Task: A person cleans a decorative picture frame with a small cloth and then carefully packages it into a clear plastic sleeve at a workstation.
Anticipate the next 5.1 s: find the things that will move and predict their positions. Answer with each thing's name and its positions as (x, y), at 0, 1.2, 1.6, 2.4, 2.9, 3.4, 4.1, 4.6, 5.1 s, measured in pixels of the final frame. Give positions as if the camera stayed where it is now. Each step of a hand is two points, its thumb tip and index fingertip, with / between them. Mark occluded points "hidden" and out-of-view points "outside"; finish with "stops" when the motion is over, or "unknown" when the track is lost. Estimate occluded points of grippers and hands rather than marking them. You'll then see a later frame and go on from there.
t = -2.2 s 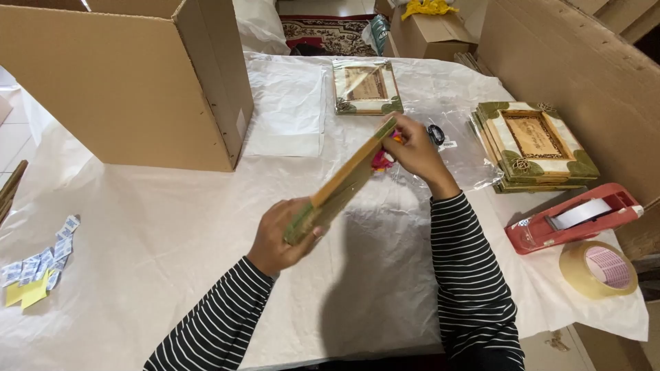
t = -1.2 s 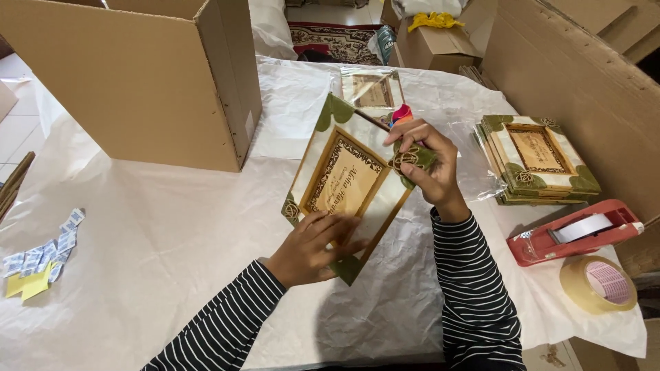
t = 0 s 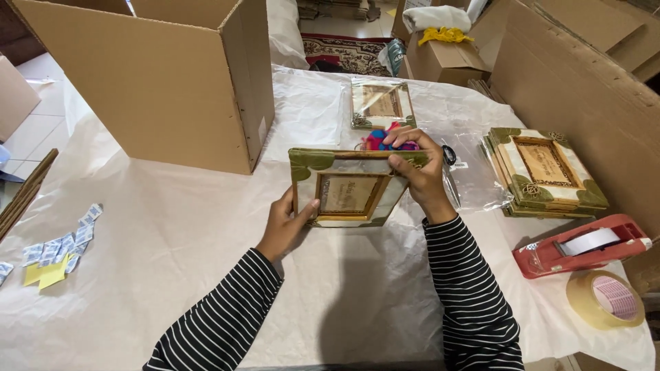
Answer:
green and white picture frame: (353, 189) (351, 182) (336, 181) (348, 187) (365, 187) (364, 187) (365, 187) (361, 184) (359, 184)
small pink multicolored cloth: (386, 139) (334, 169) (356, 149) (367, 150) (331, 184) (327, 199) (327, 197) (330, 195) (318, 205)
left hand: (322, 201)/(320, 185) (321, 200)/(321, 191) (322, 205)/(321, 188) (328, 212)/(328, 197) (328, 223)/(329, 211) (327, 222)/(328, 214) (328, 220)/(323, 224) (329, 219)/(329, 210) (327, 219)/(329, 212)
right hand: (389, 155)/(396, 148) (331, 181)/(323, 177) (365, 160)/(356, 148) (364, 159)/(359, 150) (329, 215)/(317, 198) (322, 222)/(316, 216) (324, 216)/(322, 206) (331, 211)/(327, 202) (312, 214)/(310, 215)

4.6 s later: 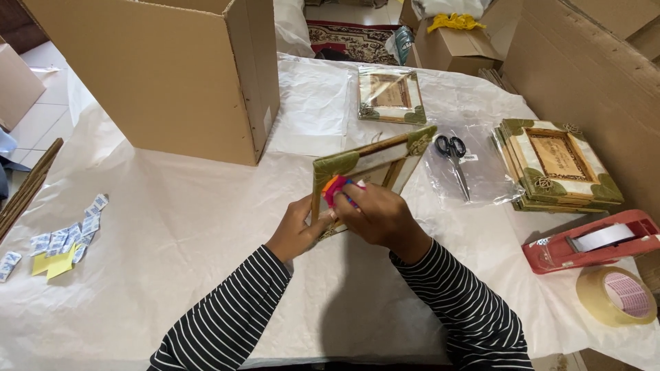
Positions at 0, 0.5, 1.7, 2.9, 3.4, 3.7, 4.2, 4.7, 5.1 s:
small pink multicolored cloth: (338, 190) (325, 199) (391, 147) (352, 188) (391, 149) (353, 182) (324, 200) (324, 198) (299, 266)
right hand: (340, 206)/(335, 196) (320, 209)/(317, 209) (388, 151)/(389, 148) (347, 196)/(346, 193) (389, 156)/(389, 152) (353, 192)/(350, 190) (322, 206)/(320, 203) (324, 202)/(321, 200) (305, 264)/(305, 261)

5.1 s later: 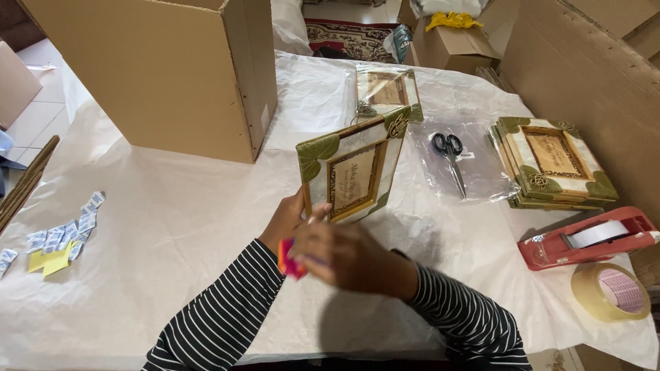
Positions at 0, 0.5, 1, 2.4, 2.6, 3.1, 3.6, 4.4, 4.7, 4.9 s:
small pink multicolored cloth: (291, 259) (368, 145) (368, 120) (341, 177) (335, 181) (342, 215) (361, 164) (339, 191) (342, 208) (347, 210)
left hand: (341, 208)/(331, 188) (332, 209)/(330, 195) (331, 208)/(331, 195) (329, 208)/(329, 196) stops
right hand: (297, 257)/(297, 254) (367, 152)/(379, 154) (373, 142)/(366, 130) (337, 177)/(335, 173) (337, 188)/(331, 185) (347, 221)/(343, 223) (373, 160)/(369, 158) (339, 188)/(343, 183) (348, 198)/(352, 202) (357, 203)/(360, 206)

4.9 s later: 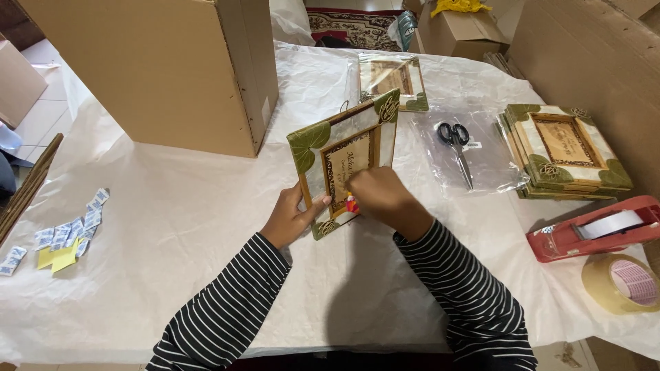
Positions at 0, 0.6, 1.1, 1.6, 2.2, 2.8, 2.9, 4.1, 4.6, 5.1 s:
small pink multicolored cloth: (352, 204) (365, 167) (359, 198) (338, 219) (336, 221) (359, 201) (358, 201) (334, 166) (339, 201) (344, 219)
right hand: (362, 196)/(365, 200) (366, 163)/(371, 163) (365, 189)/(367, 190) (334, 228)/(336, 217) (341, 229)/(345, 213) (370, 214)/(376, 202) (367, 213)/(373, 202) (326, 204)/(327, 163) (336, 223)/(330, 200) (342, 234)/(338, 217)

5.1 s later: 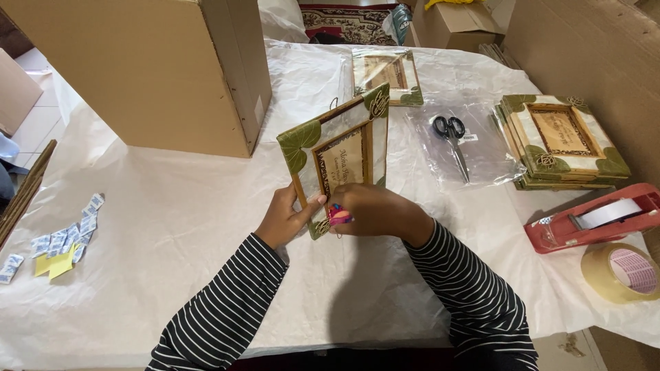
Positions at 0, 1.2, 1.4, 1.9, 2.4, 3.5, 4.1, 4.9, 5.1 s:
small pink multicolored cloth: (338, 214) (339, 250) (339, 250) (339, 250) (339, 250) (307, 171) (330, 213) (324, 211) (358, 143)
left hand: (324, 198)/(324, 186) (328, 198)/(322, 191) (329, 197)/(324, 192) (322, 192)/(319, 188) (318, 187)/(315, 174) (319, 191)/(317, 177) (315, 207)/(315, 187) (315, 186)/(318, 185) (315, 187)/(320, 184)
right hand: (338, 230)/(333, 213) (343, 220)/(341, 143) (343, 223)/(339, 150) (342, 244)/(321, 177) (350, 246)/(345, 213) (314, 181)/(307, 171) (330, 214)/(329, 211) (331, 217)/(322, 210) (360, 158)/(358, 139)

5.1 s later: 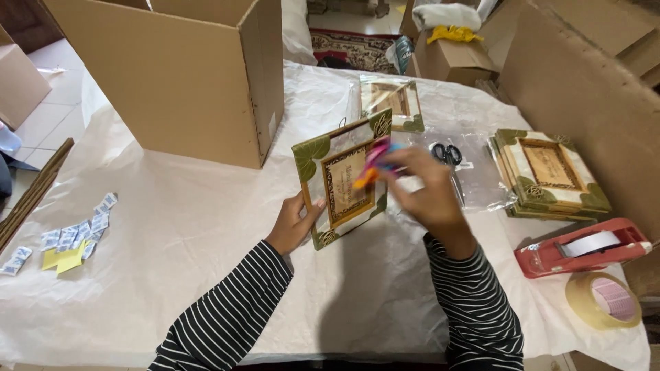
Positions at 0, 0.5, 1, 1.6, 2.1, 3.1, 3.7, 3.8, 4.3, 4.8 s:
green and white picture frame: (346, 179) (343, 182) (354, 182) (365, 193) stops
small pink multicolored cloth: (375, 163) (390, 165) (393, 187) (412, 192) (428, 187) (409, 192) (407, 193) (409, 193) (406, 196) (413, 195)
left hand: (327, 200)/(331, 198) (326, 202)/(331, 198) (333, 206)/(336, 199) (341, 215)/(337, 196) stops
right hand: (373, 176)/(374, 159) (392, 175)/(403, 155) (387, 196)/(388, 183) (399, 194)/(405, 194) (432, 187)/(428, 190) (406, 189)/(409, 190) (403, 192)/(412, 188) (404, 191)/(415, 183) (403, 192)/(412, 181) (415, 189)/(417, 186)

